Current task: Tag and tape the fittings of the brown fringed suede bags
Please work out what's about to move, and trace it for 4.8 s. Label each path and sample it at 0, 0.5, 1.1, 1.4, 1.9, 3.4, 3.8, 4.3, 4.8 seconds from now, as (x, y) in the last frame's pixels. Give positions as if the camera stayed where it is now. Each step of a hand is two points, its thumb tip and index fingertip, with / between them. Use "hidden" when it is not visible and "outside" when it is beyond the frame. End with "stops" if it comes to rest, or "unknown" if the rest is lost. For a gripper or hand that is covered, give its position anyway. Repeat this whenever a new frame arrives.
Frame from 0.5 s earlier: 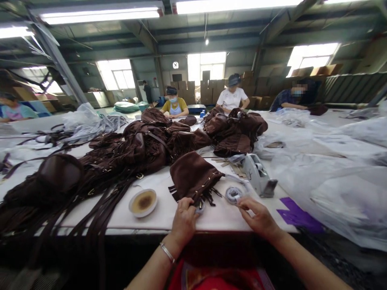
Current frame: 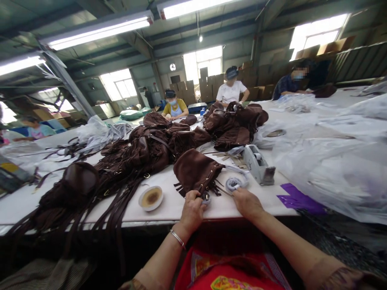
brown fringed suede bag: (197, 172) (197, 171) (197, 171) (197, 171) (191, 174) (190, 175) (190, 177) stops
small plastic-wrapped fitting bundle: (206, 198) (204, 183) (206, 185) (210, 188) (209, 191) (204, 193) (205, 201) (206, 202) (206, 205)
beige paper tag strip: (225, 191) (220, 196) (213, 194) (206, 183) (201, 188) (195, 186) (203, 195) hidden hidden
left hand: (203, 205)/(205, 206) (201, 183)/(203, 187) (204, 186)/(206, 189) (208, 189)/(209, 197) (207, 193)/(206, 200) (203, 196)/(200, 204) (205, 205)/(207, 206) (209, 208)/(207, 211) (210, 210)/(209, 211)
right hand: (234, 197)/(234, 201) (227, 204)/(233, 215) (215, 196)/(220, 205) (213, 191)/(214, 198) (209, 198)/(214, 205) (212, 213)/(204, 203) (205, 196)/(204, 199) (205, 196)/(201, 194) (206, 203)/(207, 207)

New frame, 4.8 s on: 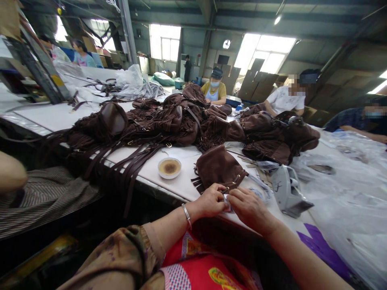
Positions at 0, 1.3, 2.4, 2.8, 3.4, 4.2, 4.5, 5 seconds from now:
small plastic-wrapped fitting bundle: (227, 201) hidden (244, 193) (270, 195) (272, 194) (247, 194) (246, 195) (251, 199)
left hand: (229, 208)/(228, 209) (228, 207)/(226, 206) (229, 199)/(227, 204) (233, 199)/(232, 204) (233, 197)/(231, 203) (233, 200)/(234, 203) (234, 202)/(236, 205) (235, 204)/(236, 206)
right hand: (230, 201)/(228, 204) (229, 200)/(231, 207) (298, 191)/(298, 185) (306, 189)/(302, 195) (305, 206)/(303, 210) (236, 199)/(236, 210) (236, 199)/(239, 212) (236, 204)/(240, 214)

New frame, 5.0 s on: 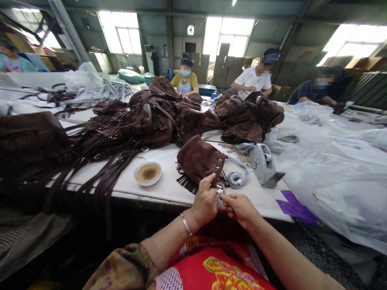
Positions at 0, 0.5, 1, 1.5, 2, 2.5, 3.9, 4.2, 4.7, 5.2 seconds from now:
brown fringed suede bag: (200, 160) (201, 161) (202, 160) (203, 160) (203, 162) (205, 170) (217, 162) stops
small plastic-wrapped fitting bundle: (221, 195) (226, 192) (225, 181) (230, 180) (249, 192) (263, 193) stops
coiled strap in white wrapping: (235, 179) (235, 179) (235, 179) (235, 179) (235, 179) (235, 173) (232, 199) (207, 188) hidden hidden
left hand: (218, 195)/(220, 197) (215, 191)/(217, 195) (209, 185)/(211, 194) (208, 184)/(211, 191) (217, 192)/(218, 191) (194, 161)/(192, 160) (205, 200)/(208, 201) (188, 182)/(191, 185) (206, 170)/(210, 177) (218, 174)/(220, 185)
right hand: (219, 195)/(225, 203) (220, 192)/(222, 200) (212, 187)/(213, 194) (213, 188)/(210, 192) (226, 194)/(224, 195) (235, 169)/(231, 170) unknown

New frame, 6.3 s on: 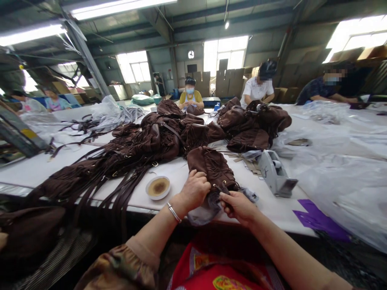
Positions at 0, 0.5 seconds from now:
left hand: (210, 189)/(210, 193) (227, 200)/(234, 195)

